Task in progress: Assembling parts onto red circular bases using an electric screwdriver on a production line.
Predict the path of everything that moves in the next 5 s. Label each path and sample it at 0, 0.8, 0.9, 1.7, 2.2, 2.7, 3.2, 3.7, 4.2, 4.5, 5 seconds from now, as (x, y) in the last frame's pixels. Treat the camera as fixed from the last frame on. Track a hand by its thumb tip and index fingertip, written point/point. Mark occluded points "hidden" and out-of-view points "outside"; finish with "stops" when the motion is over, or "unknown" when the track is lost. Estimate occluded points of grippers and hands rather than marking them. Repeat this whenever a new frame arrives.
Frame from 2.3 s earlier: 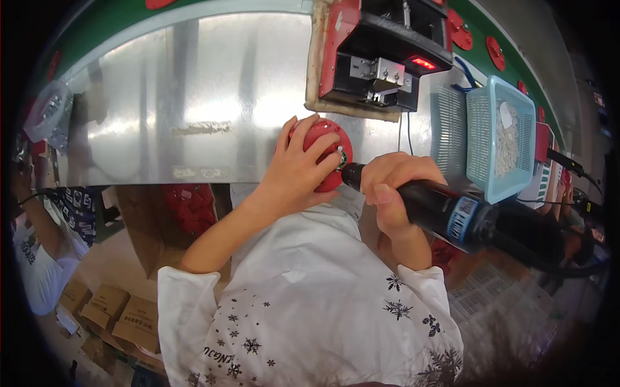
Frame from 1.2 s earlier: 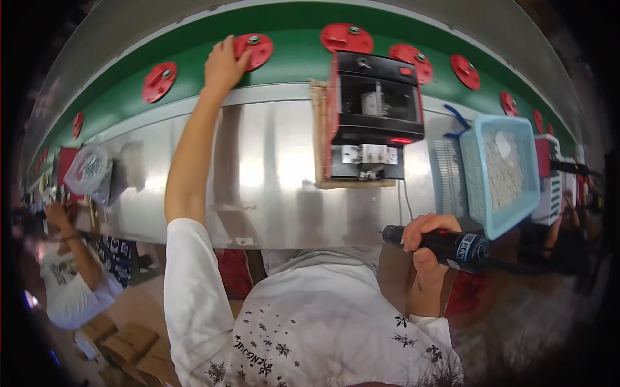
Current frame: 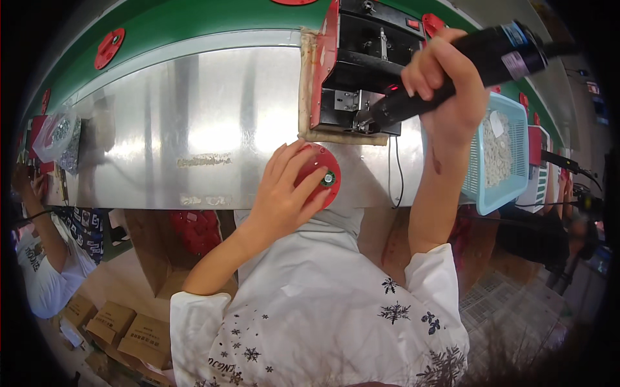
black electric screwdriver: (455, 72) (411, 162) (409, 160) (409, 172) (463, 144) (444, 121) (410, 183) (394, 207) (389, 227) (423, 257) (432, 200)
red circular base: (308, 176) (303, 179) (303, 179) (302, 179) (304, 179) (307, 179) (308, 178) (308, 177) (307, 179) (240, 216) hidden
left hand: (322, 190)/(323, 168) (329, 185)/(323, 177) (330, 185)/(322, 178) (329, 184)/(319, 179) (330, 185)/(320, 181) (330, 207)/(320, 182) (326, 211)/(322, 182) (326, 207)/(322, 179) (322, 207)/(319, 179) (265, 231)/(249, 212) (209, 133)/(192, 114)
right hand: (447, 50)/(436, 47) (392, 154)/(394, 142) (377, 151)/(385, 142) (360, 174)/(375, 154) (459, 124)/(453, 108) (432, 106)/(423, 98) (406, 177)/(405, 167) (349, 202)/(368, 193) (336, 209)/(353, 199) (438, 282)/(430, 234) (439, 209)/(429, 179)

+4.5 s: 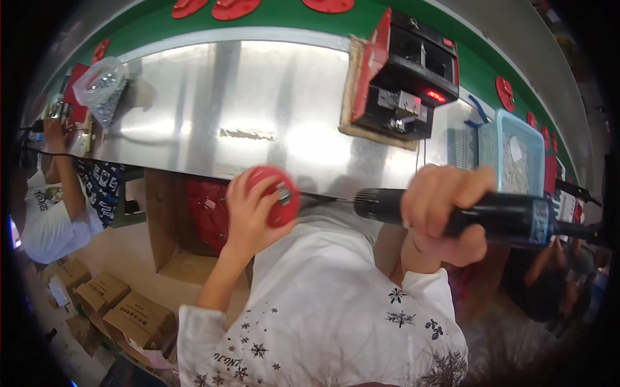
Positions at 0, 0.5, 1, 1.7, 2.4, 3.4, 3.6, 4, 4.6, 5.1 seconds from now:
black electric screwdriver: (455, 213) (457, 186) (481, 202) (489, 114) (448, 141) (425, 150) (425, 154) (428, 165) (490, 116) (474, 109)
red circular base: (327, 3) (327, 3) (294, 1) (339, 161) (335, 163) (333, 161) (333, 162) (336, 164) stops
left hand: (290, 218)/(279, 194) (255, 113)/(243, 91) outside (327, 175)/(338, 150) (356, 182)/(355, 168) (355, 179)/(352, 169) (356, 179)/(353, 170) stops
right hand: (470, 236)/(460, 194) (464, 192)/(454, 169) (482, 208)/(480, 190) (430, 96)/(446, 87) (444, 125)/(440, 121) (378, 139)/(397, 136) (372, 143)/(391, 139) (381, 162)/(397, 145) (503, 103)/(498, 93) (426, 107)/(433, 88)

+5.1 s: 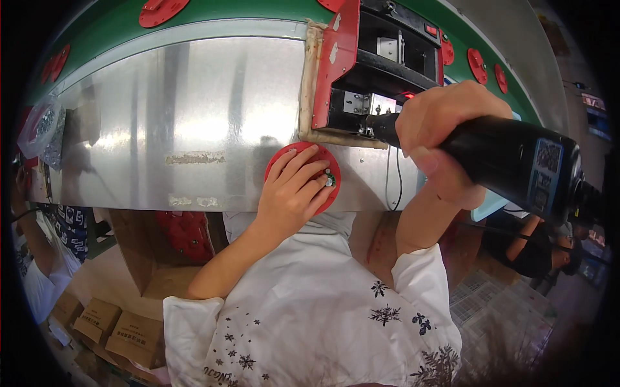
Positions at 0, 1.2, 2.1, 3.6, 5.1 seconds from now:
black electric screwdriver: (475, 155) (414, 188) (404, 209) (434, 213) (481, 102)
red circular base: (446, 46) (446, 46) (446, 46) (446, 46) (317, 185)
left hand: (325, 187)/(322, 180) (308, 198)/(317, 181) (309, 198)/(317, 180) (206, 157)/(188, 133) (329, 195)/(336, 175)
right hand: (412, 143)/(424, 120) (412, 177)/(409, 168) (371, 202)/(386, 192) (433, 223)/(425, 187) (473, 76)/(461, 77)

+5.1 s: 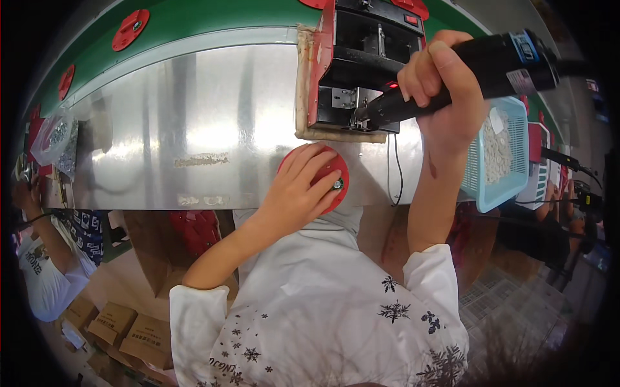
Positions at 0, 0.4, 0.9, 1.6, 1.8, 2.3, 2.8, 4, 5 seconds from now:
black electric screwdriver: (460, 77) (430, 167) (424, 168) (409, 177) (410, 180) (470, 159) (445, 105) (404, 205) (407, 232)
red circular base: (313, 179) (311, 178) (310, 176) (309, 176) (310, 175) (313, 178) (309, 179) (312, 175) (180, 252)
left hand: (330, 190)/(335, 170) (336, 190)/(332, 182) (336, 188)/(327, 182) (336, 189)/(326, 184) (336, 189)/(328, 182) (335, 190)/(330, 183) (333, 190)/(326, 183) (320, 198)/(326, 183) (211, 239)/(187, 230)
right hand: (446, 52)/(436, 56) (427, 156)/(420, 144) (428, 161)/(421, 147) (373, 164)/(387, 160) (368, 169)/(383, 165) (482, 147)/(487, 132) (414, 91)/(407, 75) (376, 201)/(390, 195) (407, 266)/(390, 201)

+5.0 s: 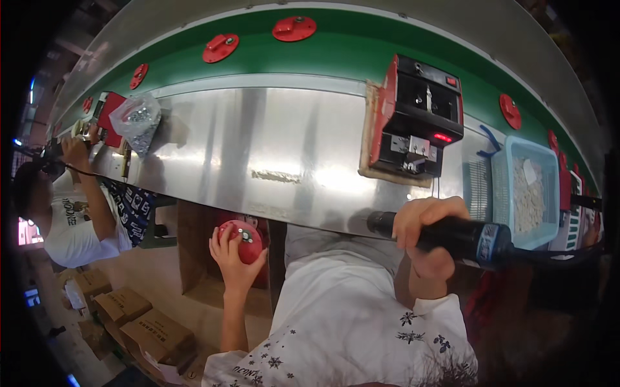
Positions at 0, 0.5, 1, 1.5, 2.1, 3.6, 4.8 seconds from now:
black electric screwdriver: (441, 235) (463, 237) (493, 211) (484, 156) (482, 134) (447, 212) (457, 212)
red circular base: (294, 29) (294, 29) (295, 50) (357, 204) (366, 210) stops
left hand: (262, 249)/(244, 234) (275, 47)/(260, 35) (275, 55)/(269, 44) (342, 213)/(350, 190) (378, 228)/(383, 211) (381, 224)/(378, 217) (380, 243)/(380, 217)
right hand: (440, 258)/(430, 214) (455, 238)/(458, 223) (507, 219)/(502, 203) (435, 144)/(446, 134) (477, 120)/(470, 121) (427, 213)/(436, 198) (468, 206)/(464, 191)

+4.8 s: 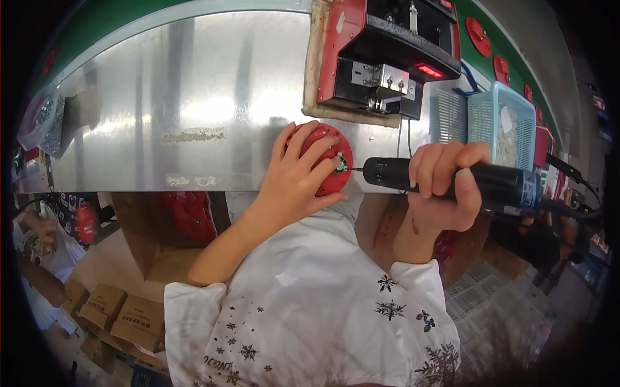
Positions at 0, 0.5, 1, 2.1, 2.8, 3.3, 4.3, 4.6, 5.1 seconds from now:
black electric screwdriver: (450, 182) (435, 187) (424, 209) (437, 198) (520, 155) (507, 108) (531, 163) (510, 149) (502, 146)
red circular base: (503, 20) (503, 20) (503, 20) (503, 20) (248, 67) (313, 163) stops
left hand: (337, 195)/(334, 165) (336, 197)/(335, 165) (336, 197)/(337, 165) (203, 27)/(188, 12) (219, 73)/(224, 44) (306, 166)/(318, 143) (336, 176)/(337, 154) stops
right hand: (466, 176)/(462, 154) (436, 182)/(435, 172) (385, 191)/(401, 188) (404, 203)/(419, 171) (526, 155)/(522, 126) (488, 79)/(487, 67) (558, 177)/(563, 142) (512, 142)/(513, 111) (493, 135)/(492, 97)

